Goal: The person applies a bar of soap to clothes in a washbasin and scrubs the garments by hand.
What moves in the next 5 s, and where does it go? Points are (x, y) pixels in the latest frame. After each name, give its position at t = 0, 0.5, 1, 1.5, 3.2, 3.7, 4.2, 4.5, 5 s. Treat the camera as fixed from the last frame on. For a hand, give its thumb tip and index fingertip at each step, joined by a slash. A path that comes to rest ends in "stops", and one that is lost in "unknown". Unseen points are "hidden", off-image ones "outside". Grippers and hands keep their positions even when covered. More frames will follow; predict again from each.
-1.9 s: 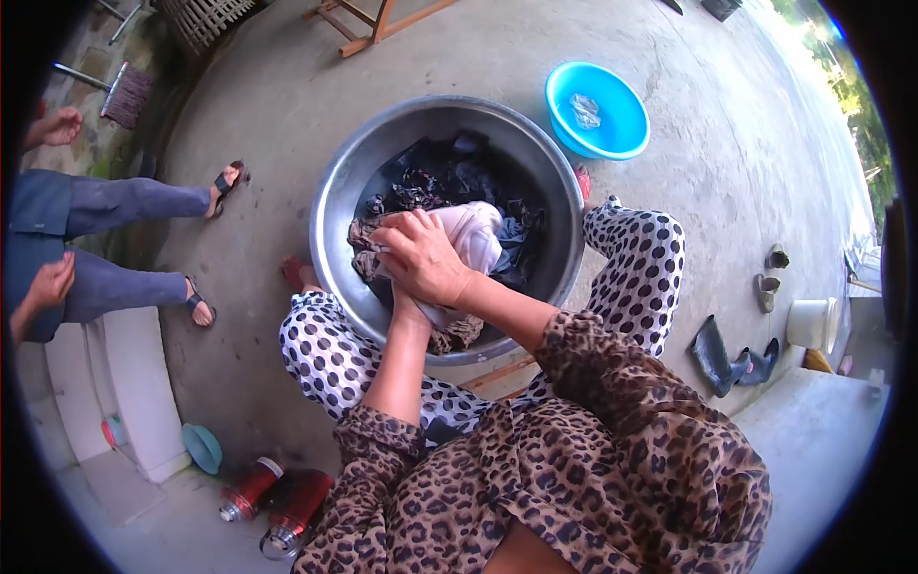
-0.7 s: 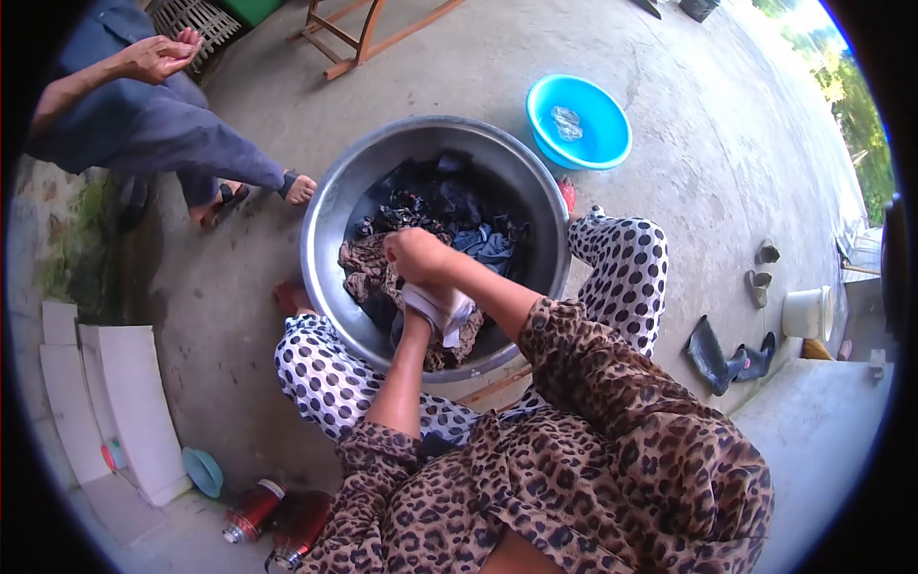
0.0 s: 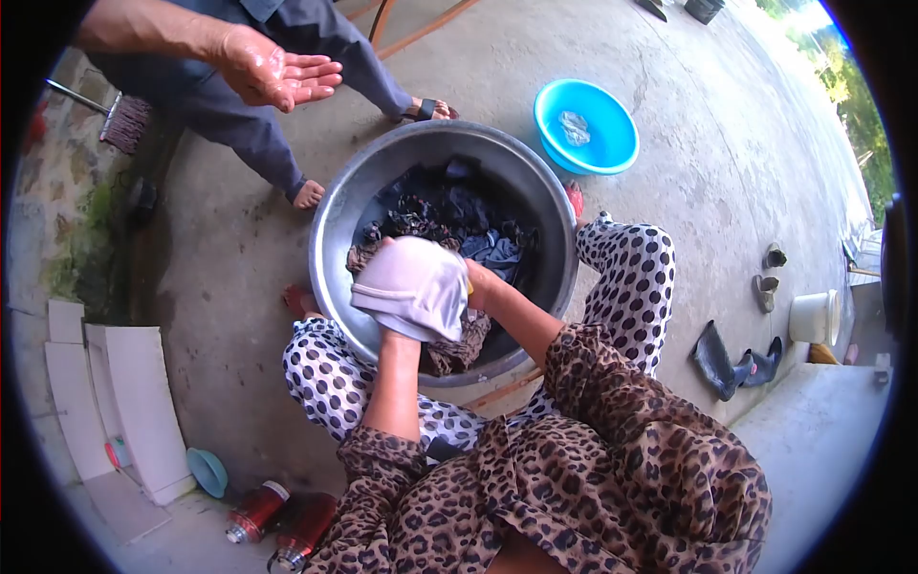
pale lilac bra: (412, 287) (428, 280) (381, 274) (397, 274) (406, 268) (410, 261) (438, 273) (442, 265) (442, 248)
yellow soap bar: (468, 286) (446, 282) (421, 279) (441, 295) hidden (469, 258) (449, 180) (443, 160) hidden
left hand: (386, 270)/(410, 252) (392, 276)/(418, 255) (378, 278)/(402, 256) (380, 266)/(400, 249) (413, 284)/(429, 274) (411, 267)/(407, 259) (442, 283)/(441, 276) (441, 279)/(437, 270) (428, 270)/(415, 263)
right hand: (438, 261)/(425, 269) (403, 299)/(414, 270) (418, 287)/(416, 260) (437, 264)/(431, 257) (410, 296)/(422, 276) (468, 242)/(459, 232) (449, 163)/(438, 178) (497, 159)/(461, 165) (477, 227)/(466, 214)

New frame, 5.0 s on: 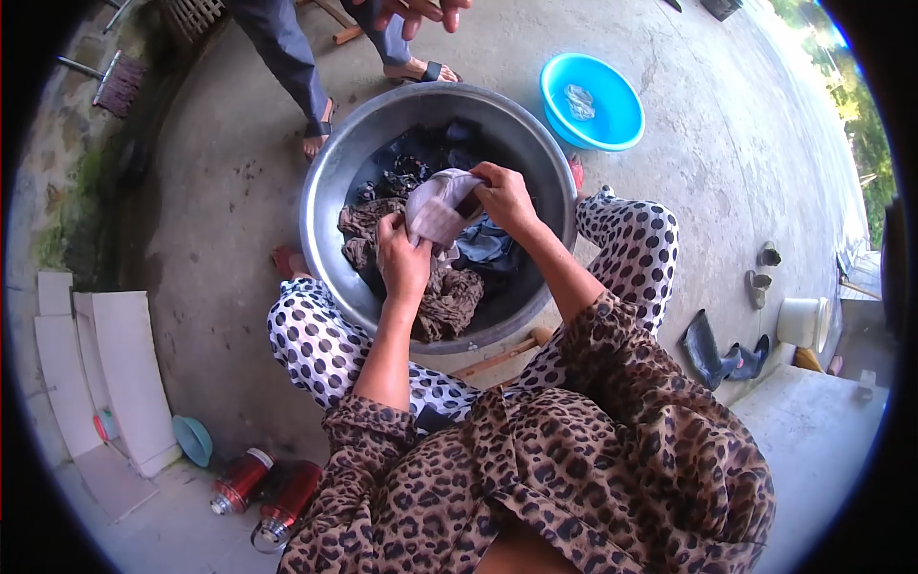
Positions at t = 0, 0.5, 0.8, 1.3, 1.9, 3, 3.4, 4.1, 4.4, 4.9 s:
pale lilac bra: (442, 207) (460, 227) (449, 257) (469, 297) (455, 294) (458, 305) (456, 301) (463, 283) (440, 260) (432, 246)
left hand: (426, 229)/(413, 221) (428, 222)/(421, 222) (410, 212)/(415, 211) (437, 246)/(448, 245) (409, 260)/(417, 259) (415, 234)/(433, 235) (413, 236)/(434, 238) (462, 233)/(453, 240) (417, 222)/(421, 217) (400, 237)/(400, 225)
right hand: (481, 187)/(470, 173) (486, 195)/(475, 189) (458, 190)/(457, 191) (432, 236)/(442, 239) (399, 288)/(415, 290) (422, 238)/(434, 246) (421, 237)/(438, 249) (441, 214)/(448, 228) (453, 255)/(456, 249) (454, 212)/(443, 197)

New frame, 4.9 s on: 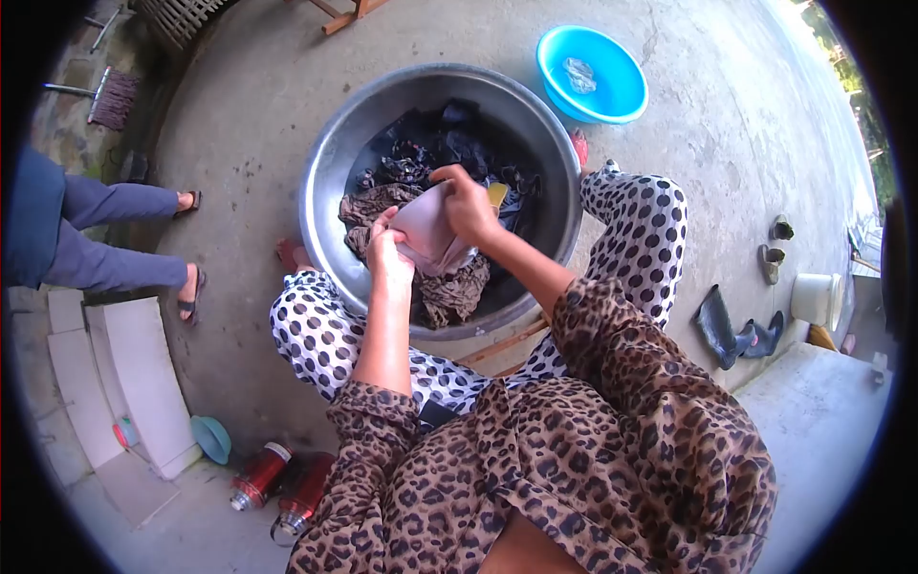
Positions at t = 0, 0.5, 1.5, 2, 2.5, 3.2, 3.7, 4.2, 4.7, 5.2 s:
pale lilac bra: (430, 231) (446, 275) (440, 252) (452, 275) (449, 262) (420, 245) (423, 229) (464, 255) (456, 287) (462, 285)
left hand: (398, 224)/(397, 212) (407, 224)/(428, 224) (413, 219)/(412, 221) (415, 227)/(437, 225) (425, 215)/(447, 219) (411, 213)/(402, 207) (388, 209)/(379, 204) (397, 220)/(417, 229) (418, 232)/(438, 234) (438, 237)/(450, 236)
right hand: (451, 195)/(438, 181) (427, 232)/(436, 230) (437, 201)/(437, 204) (420, 235)/(433, 238) (438, 212)/(444, 217) (444, 271)/(441, 248) (454, 216)/(445, 198) (394, 260)/(410, 257) (419, 234)/(433, 243) (434, 224)/(450, 242)

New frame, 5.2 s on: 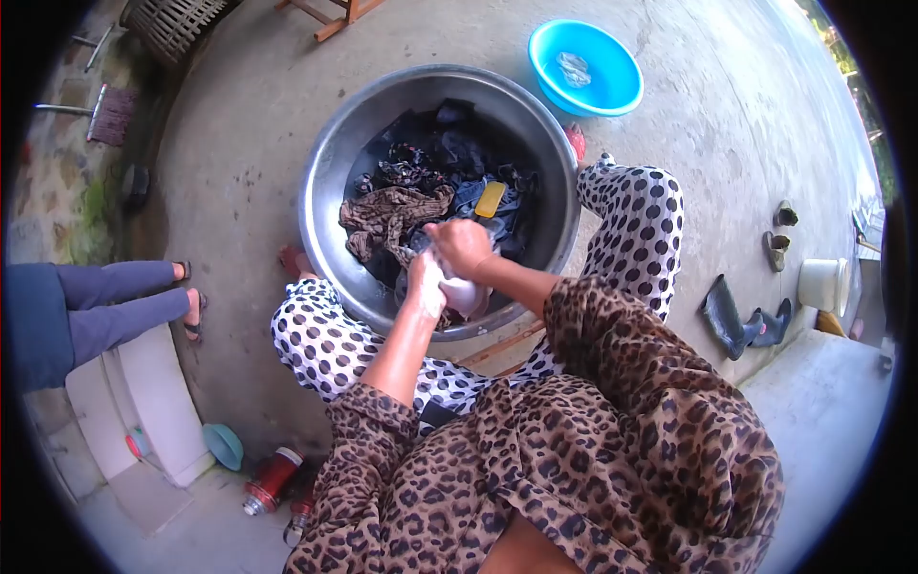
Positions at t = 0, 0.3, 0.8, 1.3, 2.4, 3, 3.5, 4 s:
pale lilac bra: (459, 287) (439, 261) (438, 261) (451, 259) (434, 271) (438, 257) (451, 266) (452, 243)
left hand: (433, 240)/(445, 239) (411, 244)/(419, 244) (410, 237)/(425, 249) (472, 255)/(461, 248) (396, 217)/(403, 214) (417, 248)/(431, 248) (424, 228)/(439, 232) (436, 234)/(438, 230)
right hand: (428, 227)/(445, 245) (393, 279)/(414, 284) (395, 273)/(413, 279) (436, 197)/(453, 208) (416, 208)/(425, 192) (389, 272)/(407, 274) (443, 189)/(452, 193) (452, 232)/(451, 216)

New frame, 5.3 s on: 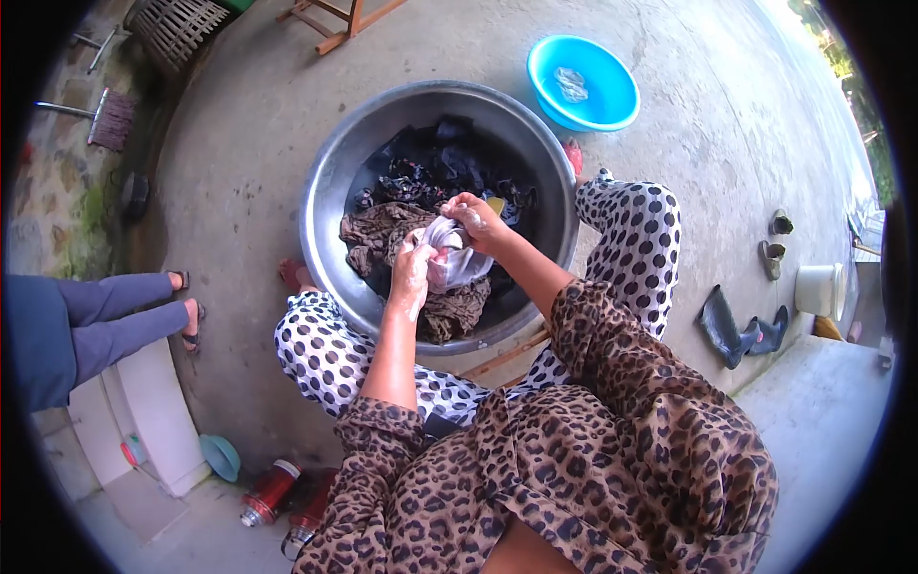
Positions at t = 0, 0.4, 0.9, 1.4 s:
pale lilac bra: (453, 254) (448, 246) (443, 293) (455, 282)
left hand: (432, 251)/(439, 232) (409, 249)/(423, 242) (423, 246)/(439, 238) (431, 235)/(449, 237)
right hand: (443, 205)/(449, 205) (387, 270)/(399, 268) (412, 241)/(427, 249) (427, 210)/(441, 217)

